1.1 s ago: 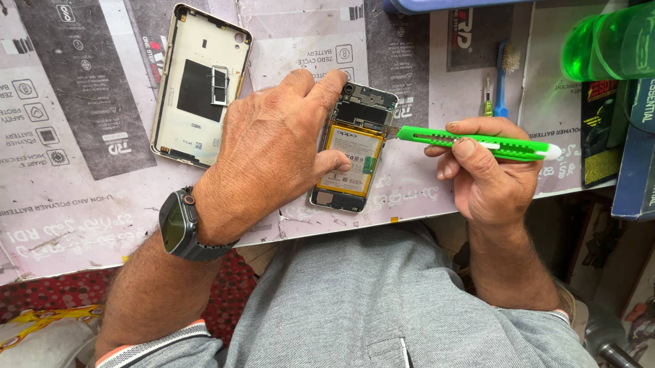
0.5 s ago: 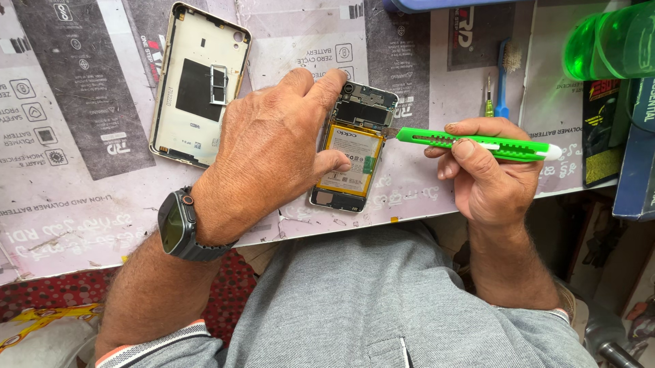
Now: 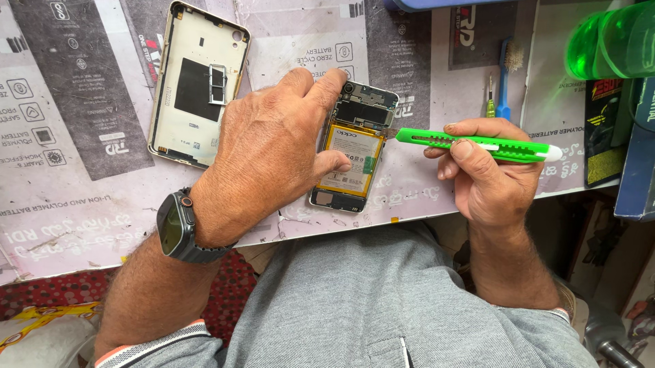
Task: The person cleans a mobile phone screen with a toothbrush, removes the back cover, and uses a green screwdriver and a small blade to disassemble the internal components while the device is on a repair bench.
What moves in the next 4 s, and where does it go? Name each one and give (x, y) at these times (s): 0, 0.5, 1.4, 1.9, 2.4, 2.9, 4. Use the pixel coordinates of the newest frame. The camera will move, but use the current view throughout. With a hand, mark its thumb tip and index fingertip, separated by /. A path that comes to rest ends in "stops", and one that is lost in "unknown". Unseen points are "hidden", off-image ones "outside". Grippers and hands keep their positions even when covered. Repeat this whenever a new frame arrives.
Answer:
green utility knife: (476, 145) (484, 142) (413, 136) (403, 150) (406, 153) (423, 160) (462, 147)
left hand: (347, 166)/(339, 79) (346, 164)/(338, 80) (344, 163)/(338, 85) (345, 171)/(332, 91) (343, 173)/(330, 98) (344, 172)/(329, 96) (341, 170)/(334, 83)
right hand: (462, 144)/(456, 135) (473, 142)/(468, 129) (383, 145)/(397, 133) (383, 146)/(385, 138) (381, 141)/(386, 141) (388, 156)/(406, 145) (449, 151)/(445, 138)

